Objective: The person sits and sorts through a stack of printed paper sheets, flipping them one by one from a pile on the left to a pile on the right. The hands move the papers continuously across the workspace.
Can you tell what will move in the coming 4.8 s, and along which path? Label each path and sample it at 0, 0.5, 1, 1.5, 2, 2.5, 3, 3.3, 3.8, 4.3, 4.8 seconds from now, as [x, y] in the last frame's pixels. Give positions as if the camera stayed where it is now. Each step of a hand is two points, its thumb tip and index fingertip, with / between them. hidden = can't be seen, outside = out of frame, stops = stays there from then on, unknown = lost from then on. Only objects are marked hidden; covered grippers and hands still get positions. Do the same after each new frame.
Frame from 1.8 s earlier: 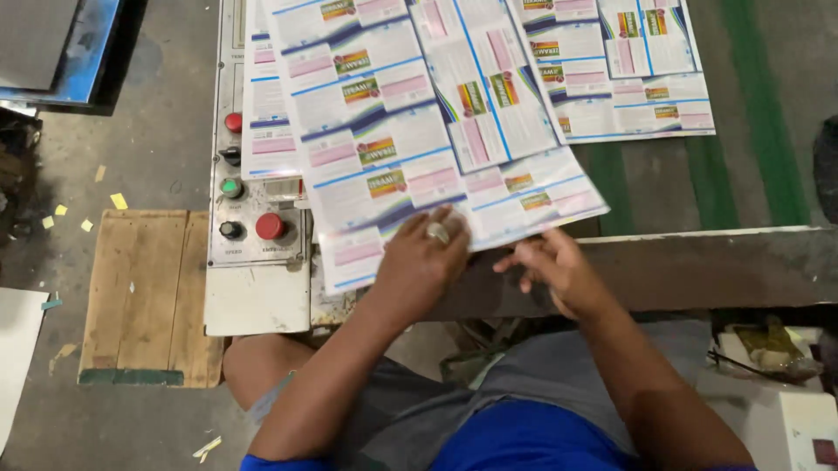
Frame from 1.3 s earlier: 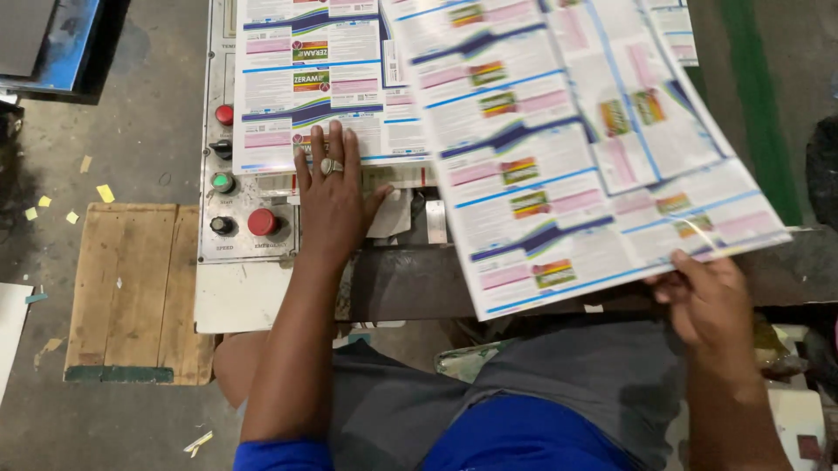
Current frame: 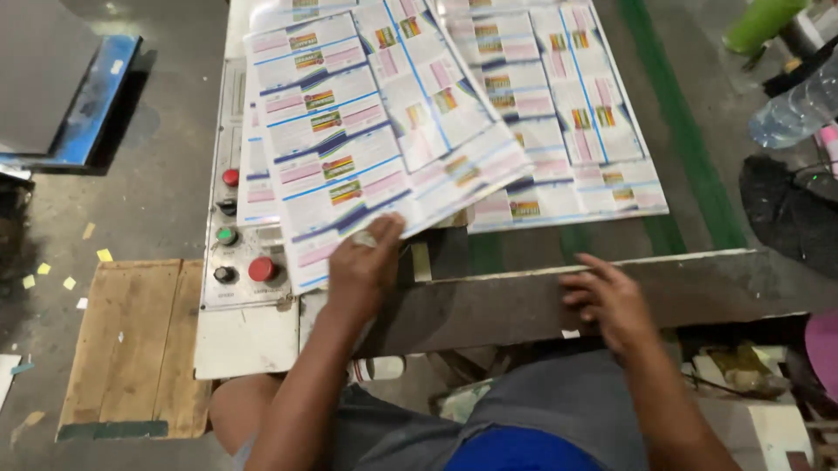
printed paper sheet: [373, 131] [446, 167] [589, 204] [591, 169] [532, 106] [532, 106] hidden hidden hidden hidden hidden
printed paper sheet: [255, 164] [255, 164] [255, 164] [348, 123] [353, 122] [438, 186] [582, 203] [590, 206] [592, 164] [563, 27] [563, 27]
printed paper sheet: hidden hidden hidden hidden hidden [281, 132] [281, 132] [340, 128] [415, 144] [461, 177] [511, 180]
left hand: [391, 239]/[399, 219] [418, 253]/[420, 233] [356, 215]/[349, 189] [333, 196]/[333, 189] [362, 237]/[366, 216] [426, 279]/[422, 250] [354, 217]/[343, 189] [340, 197]/[338, 193] [390, 259]/[391, 245] [499, 307]/[502, 288] [392, 217]/[367, 188]
right hand: [586, 276]/[582, 257] [568, 248]/[562, 242] [694, 325]/[690, 317] [660, 282]/[655, 270] [644, 256]/[641, 242] [556, 281]/[547, 276] [680, 325]/[670, 313] [669, 323]/[660, 314] [643, 256]/[636, 252] [558, 282]/[545, 270] [617, 283]/[609, 277]

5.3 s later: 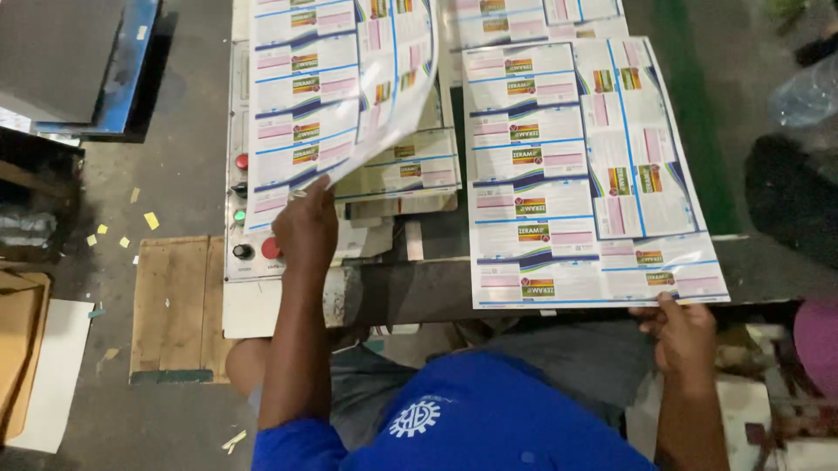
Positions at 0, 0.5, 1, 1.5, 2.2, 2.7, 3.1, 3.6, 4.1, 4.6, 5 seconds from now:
printed paper sheet: [583, 170] [573, 147] [548, 66] [548, 66] [548, 66] hidden hidden hidden hidden hidden hidden
printed paper sheet: [347, 92] [408, 105] [371, 166] [369, 204] [526, 157] [548, 142] [555, 84] outside outside hidden hidden
printed paper sheet: hidden hidden [345, 81] [345, 81] [345, 81] [345, 81] [345, 81] [356, 72] [423, 116] [543, 116] [557, 103]
printed paper sheet: hidden hidden hidden hidden hidden hidden hidden hidden [287, 37] [287, 37] [352, 80]
black control knob: [242, 251] [242, 251] [242, 251] [242, 251] [223, 233] [233, 235] [243, 237] stops
left hand: [330, 192]/[330, 182] [348, 216]/[347, 208] [388, 248]/[390, 222] [348, 267]/[334, 250] [234, 229]/[222, 232] [253, 208]/[219, 200] [378, 197]/[348, 156] [374, 182]/[377, 164] [464, 231]/[472, 207] [407, 200]/[378, 155] [370, 186]/[373, 171]
right hand: [662, 292]/[659, 283] [653, 263]/[648, 253] [601, 243]/[602, 224] [531, 254]/[527, 246] [640, 272]/[640, 263] [639, 269]/[637, 262] [613, 171]/[614, 166] [540, 203]/[536, 187] [509, 211]/[505, 209] [614, 233]/[613, 226] [619, 208]/[617, 199]

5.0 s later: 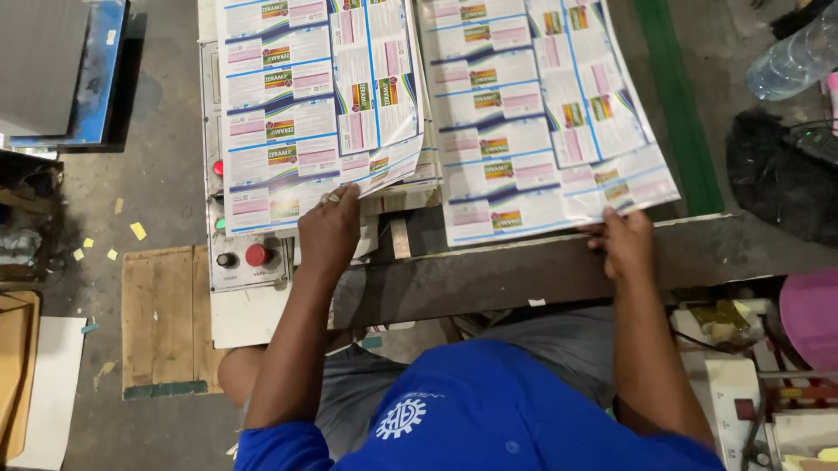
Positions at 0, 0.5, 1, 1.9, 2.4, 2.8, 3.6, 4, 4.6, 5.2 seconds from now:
printed paper sheet: [537, 111] [537, 22] [537, 22] hidden hidden hidden hidden hidden hidden hidden
printed paper sheet: [327, 98] [330, 89] [421, 133] [538, 127] [538, 43] [538, 43] hidden hidden hidden hidden
printed paper sheet: hidden hidden [268, 96] [323, 102] [334, 103] [403, 135] [548, 147] [531, 96] [550, 47] hidden
printed paper sheet: hidden hidden hidden hidden hidden [261, 107] [323, 97] [332, 100] [405, 132] [538, 136]
left hand: [353, 203]/[356, 188] [364, 211]/[364, 191] [460, 241]/[460, 211] [341, 196]/[341, 184] [357, 217]/[356, 198] [473, 254]/[468, 230] [341, 203]/[340, 189] [346, 210]/[345, 195] [472, 254]/[468, 230] [377, 209]/[355, 177]
right hand: [608, 208]/[606, 200] [578, 157]/[583, 146] [525, 217]/[520, 209] [624, 214]/[624, 206] [588, 175]/[598, 162] [498, 233]/[488, 225] [627, 262]/[621, 256] [592, 193]/[591, 182] [492, 234]/[484, 226] [622, 251]/[619, 245]

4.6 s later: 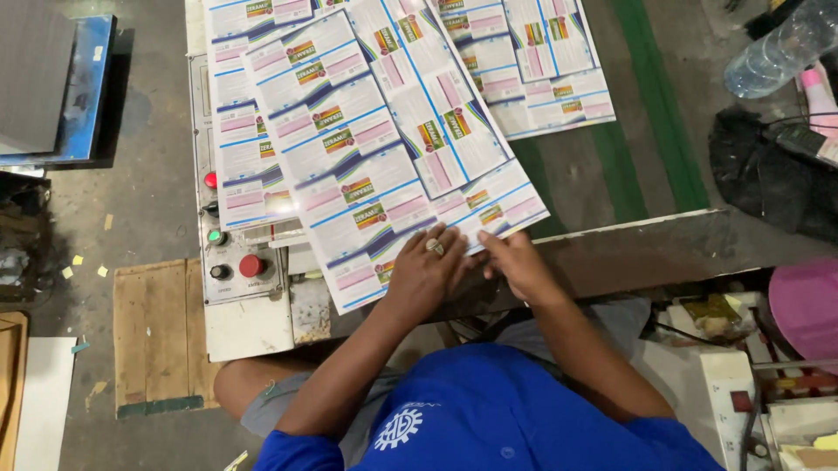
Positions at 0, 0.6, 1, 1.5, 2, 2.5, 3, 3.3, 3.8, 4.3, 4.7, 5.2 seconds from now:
printed paper sheet: [386, 144] [518, 143] [532, 154] [525, 79] [525, 79] hidden hidden hidden hidden hidden hidden hidden
printed paper sheet: [242, 118] [242, 118] [313, 102] [325, 121] [398, 149] [518, 158] [538, 158] [524, 116] [549, 58] [549, 58] hidden hidden
printed paper sheet: hidden hidden hidden hidden [245, 123] [245, 123] [317, 110] [320, 109] [356, 119] [455, 143] [543, 148] [528, 129]
printed paper sheet: hidden hidden hidden hidden hidden hidden hidden hidden [275, 125] [275, 125] [275, 125] [339, 119]
left hand: [462, 258]/[457, 235] [366, 217]/[343, 185] [338, 200]/[338, 187] [360, 225]/[359, 208] [464, 263]/[460, 241] [373, 217]/[340, 178] [341, 202]/[340, 190] [343, 208]/[340, 192] [416, 236]/[415, 214] [381, 212]/[377, 194] [353, 213]/[340, 185] [349, 211]/[346, 196]
right hand: [482, 237]/[474, 229] [611, 250]/[608, 243] [614, 253]/[609, 245] [580, 203]/[584, 189] [507, 240]/[499, 232] [623, 269]/[617, 263] [618, 265]/[613, 257] [595, 199]/[591, 191] [510, 242]/[506, 222] [557, 235]/[548, 232] [629, 259]/[621, 253] [599, 224]/[596, 215]

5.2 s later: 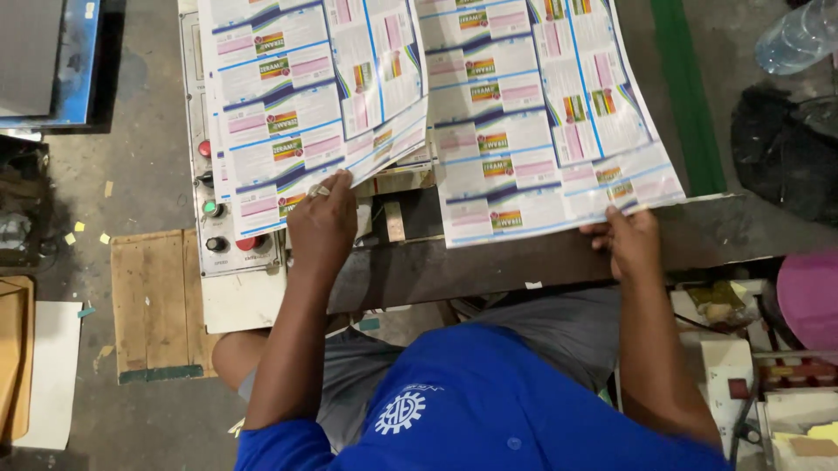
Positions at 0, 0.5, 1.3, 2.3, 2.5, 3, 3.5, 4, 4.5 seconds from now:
printed paper sheet: [537, 105] [534, 49] hidden hidden hidden hidden hidden hidden hidden
printed paper sheet: [321, 92] [336, 97] [513, 122] [545, 78] [558, 32] [558, 32] hidden hidden hidden
printed paper sheet: hidden [224, 121] [224, 121] [323, 98] [326, 90] [410, 124] [540, 128] [543, 107] [538, 55]
printed paper sheet: hidden hidden hidden hidden hidden [250, 88] [250, 88] [320, 83] [342, 105]
left hand: [347, 190]/[344, 174] [398, 219]/[397, 195] [372, 188]/[333, 147] [347, 198]/[346, 185] [352, 207]/[353, 186] [482, 248]/[476, 218] [372, 197]/[341, 158] [340, 180]/[339, 167] [386, 219]/[386, 191]
right hand: [608, 207]/[606, 197] [549, 209]/[548, 190] [622, 231]/[622, 220] [599, 149]/[594, 141] [596, 150]/[605, 131] [513, 217]/[503, 216] [638, 230]/[632, 225] [616, 206]/[611, 198] [570, 197]/[570, 179]

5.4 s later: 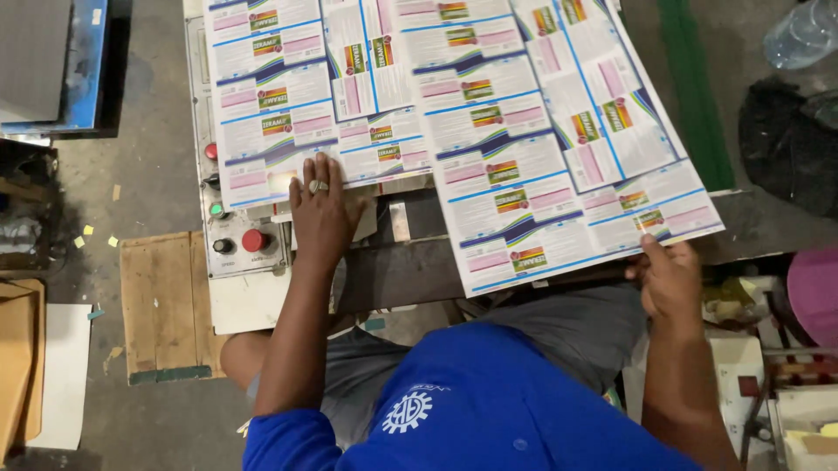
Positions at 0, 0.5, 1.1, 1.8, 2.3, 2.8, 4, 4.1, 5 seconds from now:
printed paper sheet: [550, 131] [555, 118] [609, 27] [609, 27] hidden hidden hidden hidden hidden
printed paper sheet: [314, 79] [325, 82] [355, 101] [486, 121] [570, 138] [542, 83] outside hidden hidden
printed paper sheet: hidden hidden [239, 131] [239, 131] [323, 79] [332, 88] [514, 137] [547, 133] [541, 61]
printed paper sheet: hidden hidden hidden hidden hidden hidden [309, 71] [309, 71] [338, 92]
left hand: [362, 198]/[330, 160] [331, 184]/[333, 167] [400, 216]/[400, 193] [383, 178]/[370, 153] [347, 187]/[343, 168] [351, 192]/[351, 179] [377, 190]/[340, 153] [374, 196]/[340, 158] [361, 204]/[362, 188]
right hand: [644, 236]/[643, 232] [625, 221]/[621, 213] [549, 213]/[545, 192] [600, 225]/[593, 217] [654, 254]/[647, 246] [606, 169]/[602, 161] [628, 235]/[624, 228] [644, 243]/[636, 237] [602, 152]/[599, 143]

